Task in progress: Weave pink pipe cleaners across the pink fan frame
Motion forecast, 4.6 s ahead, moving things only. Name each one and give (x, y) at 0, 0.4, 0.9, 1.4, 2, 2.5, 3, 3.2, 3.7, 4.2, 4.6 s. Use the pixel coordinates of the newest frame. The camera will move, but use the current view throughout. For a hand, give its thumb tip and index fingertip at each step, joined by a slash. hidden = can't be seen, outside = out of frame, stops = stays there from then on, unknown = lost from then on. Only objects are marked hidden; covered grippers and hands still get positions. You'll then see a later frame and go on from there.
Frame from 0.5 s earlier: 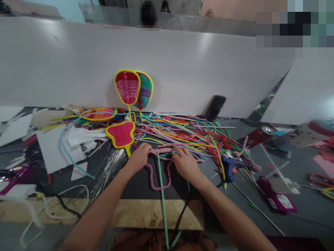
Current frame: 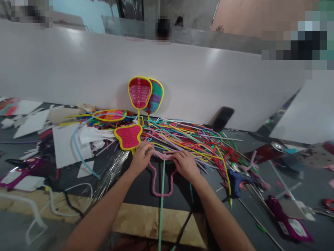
light pink pipe cleaner: (163, 157) (164, 159) (165, 158) (165, 160) (165, 162) (164, 160) (161, 155) (162, 155) (163, 152) (163, 147) (164, 146)
left hand: (152, 149)/(153, 150) (157, 152)/(158, 149) (155, 161)/(162, 159) (155, 154)/(159, 155) (154, 156)/(156, 156) (154, 157)/(157, 158) (154, 159)/(158, 159) (155, 158)/(158, 158) (157, 155)/(159, 156) (158, 154)/(161, 154) (158, 155)/(160, 157)
right hand: (173, 159)/(172, 159) (171, 160)/(172, 160) (172, 159)/(171, 160) (185, 160)/(183, 157) (177, 163)/(175, 160) (171, 158)/(168, 160) (164, 156)/(161, 157) (164, 156)/(160, 157) (163, 156)/(161, 156) (164, 154)/(162, 156) (163, 152)/(162, 154)

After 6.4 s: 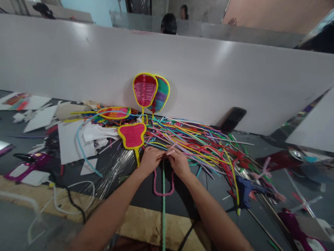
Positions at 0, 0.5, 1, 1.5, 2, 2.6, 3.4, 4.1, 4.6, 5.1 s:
pink fan frame with green handle: (164, 175) (164, 176) (166, 172) (164, 179) (166, 181) (165, 180) (167, 181) (168, 183) (172, 182) (171, 181)
light pink pipe cleaner: (168, 151) (169, 149) (159, 150) (160, 153) (160, 151) (158, 151) (156, 154) (158, 159) (162, 155) (161, 155)
left hand: (162, 156)/(166, 156) (165, 156)/(164, 160) (158, 151)/(159, 151) (159, 154)/(161, 154) (161, 156)/(163, 157) (162, 155)/(163, 156) (159, 156)/(160, 157) (160, 161)/(158, 163) (164, 157)/(161, 155) (167, 161)/(163, 142)
right hand: (169, 154)/(164, 154) (169, 154)/(166, 153) (173, 153)/(170, 154) (177, 153)/(175, 146) (166, 160)/(163, 158) (166, 161)/(163, 159) (168, 159)/(165, 163) (171, 162)/(171, 155) (176, 160)/(176, 152) (177, 159)/(177, 152)

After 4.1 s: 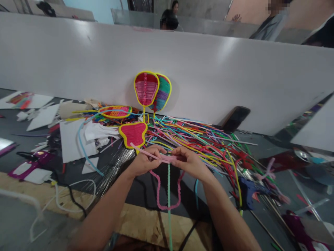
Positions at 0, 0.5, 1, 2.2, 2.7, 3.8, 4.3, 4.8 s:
pink fan frame with green handle: (169, 183) (173, 182) (172, 181) (170, 187) (161, 184) (161, 182) (163, 180) (166, 178)
light pink pipe cleaner: (159, 158) (163, 155) (162, 155) (171, 162) (167, 161) (168, 161) (172, 159) (176, 159)
left hand: (161, 161)/(159, 162) (165, 157)/(162, 155) (168, 161)/(164, 142) (175, 167)/(183, 152) (159, 166)/(167, 149) (161, 164)/(167, 160) (169, 161)/(166, 161) (173, 162)/(170, 161)
right hand: (172, 162)/(172, 155) (177, 160)/(177, 152) (179, 159)/(178, 152) (174, 163)/(173, 153) (188, 161)/(184, 157) (184, 161)/(183, 165) (185, 161)/(182, 163) (191, 163)/(184, 164)

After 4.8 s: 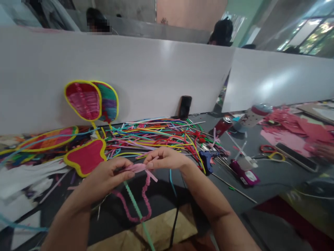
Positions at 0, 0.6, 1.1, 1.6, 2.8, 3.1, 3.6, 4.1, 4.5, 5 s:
pink fan frame with green handle: (130, 194) (128, 205) (129, 209) (144, 198) (147, 193) stops
light pink pipe cleaner: (137, 169) (139, 172) (141, 175) (132, 176) stops
left hand: (135, 173)/(134, 173) (135, 176)/(129, 182) (138, 178)/(136, 180) (102, 175)/(79, 166) (126, 175)/(125, 174) (125, 176)/(123, 177) (122, 174)/(120, 173) (121, 174)/(120, 170) (120, 173)/(119, 172) (120, 173)/(119, 172)
right hand: (148, 168)/(146, 170) (148, 171)/(148, 173) (149, 162)/(145, 162) (156, 169)/(162, 170) (146, 174)/(141, 174) (146, 174)/(140, 174) (140, 175)/(138, 175) stops

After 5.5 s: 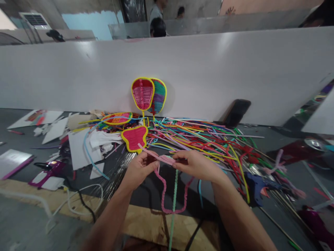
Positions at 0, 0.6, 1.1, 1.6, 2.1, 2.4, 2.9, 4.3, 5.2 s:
light pink pipe cleaner: (164, 160) (163, 162) (163, 160) (163, 161) (162, 163) (163, 163) (164, 160) (170, 165) (170, 163)
left hand: (161, 163)/(158, 157) (159, 162)/(160, 155) (158, 170)/(159, 157) (158, 163)/(159, 160) (155, 164)/(155, 167) (159, 167)/(155, 168) (157, 160)/(157, 155) (157, 157)/(155, 163) (158, 156)/(157, 158)
right hand: (174, 165)/(173, 166) (174, 165)/(172, 167) (175, 165)/(174, 167) (174, 165)/(172, 166) (174, 165)/(174, 168) (174, 165)/(173, 167) (174, 165)/(172, 166) (190, 160)/(191, 165) (197, 160)/(199, 164)

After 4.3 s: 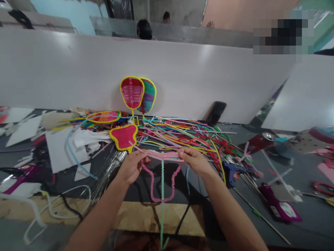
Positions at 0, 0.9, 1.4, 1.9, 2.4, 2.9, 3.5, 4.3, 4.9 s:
light pink pipe cleaner: (161, 159) (161, 157) (161, 156) (165, 156) (176, 154) (179, 157) (181, 159) (179, 157) (178, 159)
left hand: (149, 152)/(147, 158) (150, 151)/(148, 154) (144, 156)/(142, 155) (163, 163)/(165, 151) (176, 157)/(177, 151) (179, 158)/(179, 158) (183, 159)/(182, 161) (177, 154)/(181, 155) (178, 155)/(179, 157)
right hand: (179, 153)/(179, 158) (184, 153)/(186, 157) (185, 153)/(187, 156) (186, 152)/(187, 156) (186, 151)/(187, 155) (185, 155)/(181, 150) (184, 157)/(180, 155) (181, 162)/(180, 151) (175, 166)/(185, 148)

